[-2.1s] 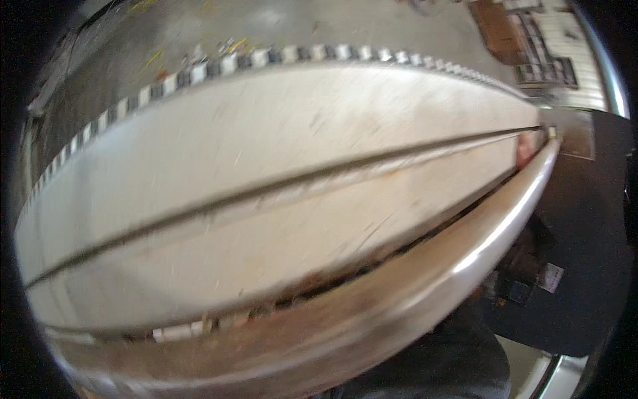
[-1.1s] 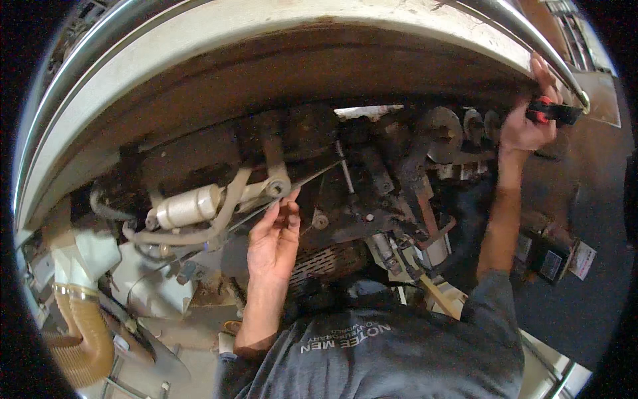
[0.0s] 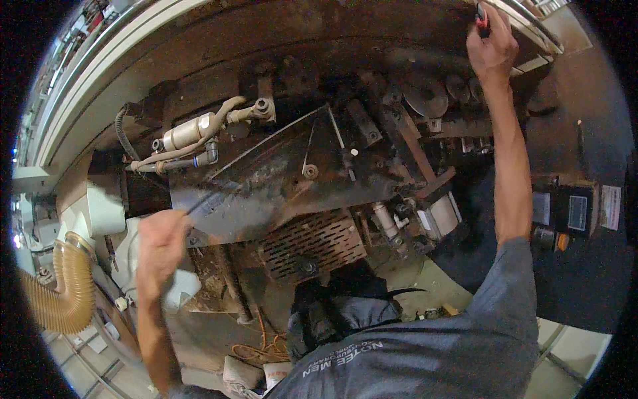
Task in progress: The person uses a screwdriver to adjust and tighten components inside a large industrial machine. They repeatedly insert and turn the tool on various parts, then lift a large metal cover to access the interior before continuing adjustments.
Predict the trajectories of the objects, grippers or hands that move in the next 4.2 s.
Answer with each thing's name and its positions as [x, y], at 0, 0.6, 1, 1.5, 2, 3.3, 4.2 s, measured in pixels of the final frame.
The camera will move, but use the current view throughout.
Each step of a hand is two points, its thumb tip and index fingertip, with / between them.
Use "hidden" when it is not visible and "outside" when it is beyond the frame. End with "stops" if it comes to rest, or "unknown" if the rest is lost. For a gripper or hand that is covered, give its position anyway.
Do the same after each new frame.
red and black utility knife: [481, 20] [421, 144] [274, 219] [172, 303] [191, 341] [234, 341] [265, 258]
brown edge banding strip: [204, 201] [219, 210] [244, 219] [153, 288] [174, 336] [211, 329] [299, 333]
left hand: [197, 227]/[194, 228] [202, 229]/[199, 231] [229, 244]/[230, 246] [169, 334]/[170, 336] [181, 363]/[171, 357] [241, 341]/[244, 337] [268, 264]/[260, 248]
right hand: [483, 18]/[481, 8] [375, 121]/[373, 122] [258, 201]/[251, 196] [159, 312]/[162, 311] [182, 346]/[185, 340] [280, 260]/[284, 256] [282, 252]/[288, 240]

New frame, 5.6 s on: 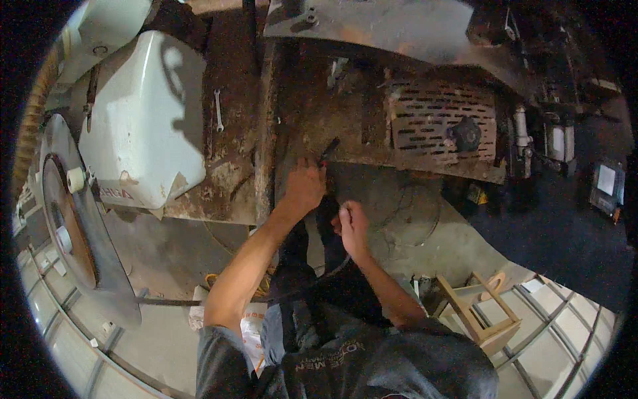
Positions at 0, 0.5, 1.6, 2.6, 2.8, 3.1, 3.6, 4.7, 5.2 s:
red and black utility knife: [323, 158] [312, 139] stops
brown edge banding strip: [314, 282] [428, 239] [331, 118] [255, 26] [120, 211] [162, 306] [175, 106] outside [480, 11]
left hand: [324, 171]/[313, 160] [412, 261]/[408, 211] [177, 173]/[156, 133] [100, 86]/[98, 83] [65, 261]/[60, 255] [107, 313]/[105, 311] [107, 243]/[107, 243] [75, 155]/[59, 124] [438, 7]/outside
right hand: [342, 207]/[340, 203] [537, 141]/[532, 122] unknown

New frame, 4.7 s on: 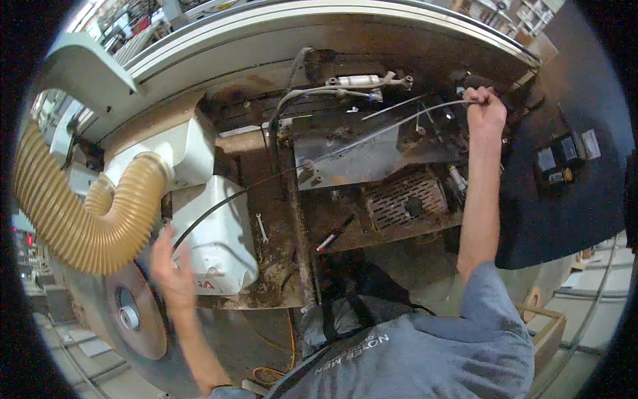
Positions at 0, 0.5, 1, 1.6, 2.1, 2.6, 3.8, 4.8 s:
brown edge banding strip: [314, 162] [397, 137] [340, 144] [361, 141] [347, 156] [342, 154] [367, 140] [364, 153]
left hand: [188, 251]/[173, 229] [372, 154]/[373, 139] [328, 154]/[320, 162] [351, 146]/[342, 153] [324, 176]/[326, 171] [315, 162]/[307, 163] [338, 158]/[332, 161] [319, 175]/[323, 164]
right hand: [481, 90]/[487, 89] [449, 111]/[453, 113] [389, 152]/[399, 140] [377, 140]/[391, 131] [393, 127]/[398, 120] [386, 126]/[392, 122] [387, 128]/[404, 124] [386, 132]/[407, 127]

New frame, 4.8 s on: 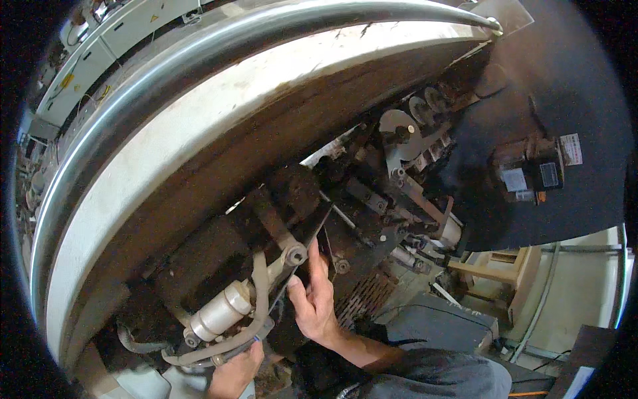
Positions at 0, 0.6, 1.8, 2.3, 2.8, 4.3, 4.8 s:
brown edge banding strip: [279, 304] [273, 307] [268, 286] [264, 289] [274, 282] hidden hidden
left hand: [248, 338]/[242, 324] [247, 338]/[234, 325] [257, 312]/[251, 313] [253, 315]/[246, 322] [261, 310]/[248, 307] [261, 338]/[253, 320] [261, 333]/[253, 316]
right hand: [293, 279]/[316, 239] [294, 280]/[312, 244] [288, 270]/[307, 230] [283, 270]/[304, 233] [290, 273]/[312, 234] [294, 287]/[316, 247] [300, 290]/[319, 253]

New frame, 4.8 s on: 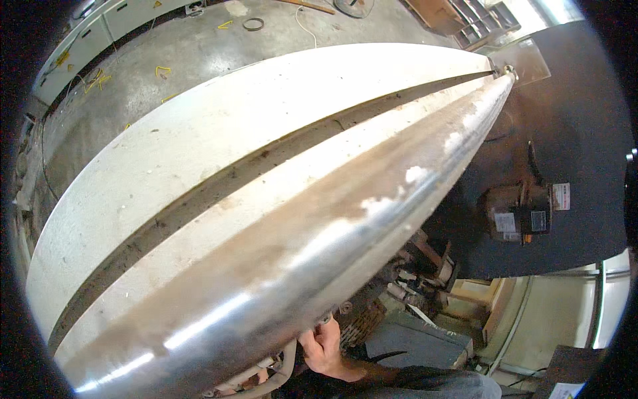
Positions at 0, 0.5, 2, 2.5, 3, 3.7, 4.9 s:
brown edge banding strip: hidden hidden [279, 322] [262, 331] [260, 338] outside [391, 383]
left hand: [254, 361]/[245, 344] [254, 361]/[246, 344] [252, 357]/[249, 360] [244, 357]/[239, 359] [254, 363]/[248, 359] outside [373, 396]/[376, 393]
right hand: [300, 325]/[318, 288] [299, 328]/[322, 288] [295, 311]/[314, 272] [285, 319]/[307, 280] [271, 320]/[290, 283] [308, 359]/[278, 358] [418, 357]/[423, 354]

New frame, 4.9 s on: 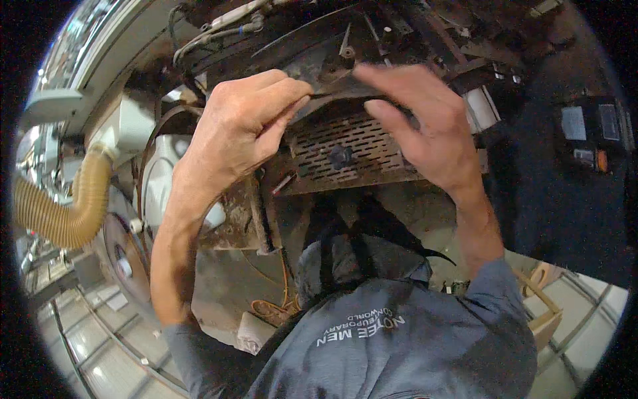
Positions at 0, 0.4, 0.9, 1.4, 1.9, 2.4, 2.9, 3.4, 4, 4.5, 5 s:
brown edge banding strip: [324, 96] [340, 186] [341, 246] [308, 279] [288, 219] [189, 207] [171, 208] [186, 211] [347, 98] [341, 110] [362, 101]
small silver wrench: hidden hidden [226, 170] [226, 170] [226, 170] [226, 168] [206, 183] [302, 124] [352, 56] [397, 42] [364, 50]
left hand: [294, 105]/[298, 94] [295, 200]/[292, 189] [328, 256]/[329, 250] [302, 189]/[292, 182] [256, 175]/[254, 170] [238, 178]/[228, 181] [219, 185]/[221, 186] [347, 113]/[346, 114] [372, 55]/[367, 57] [404, 51]/[395, 44] [381, 57]/[372, 59]
right hand: [383, 97]/[381, 67] [427, 217]/[394, 113] [342, 258]/[336, 234] [361, 237]/[352, 232] [368, 196]/[370, 193] [372, 193]/[373, 191] [348, 220]/[351, 208] [355, 119]/[346, 113] [373, 109]/[363, 100] [370, 111]/[360, 106] [392, 110]/[384, 101]

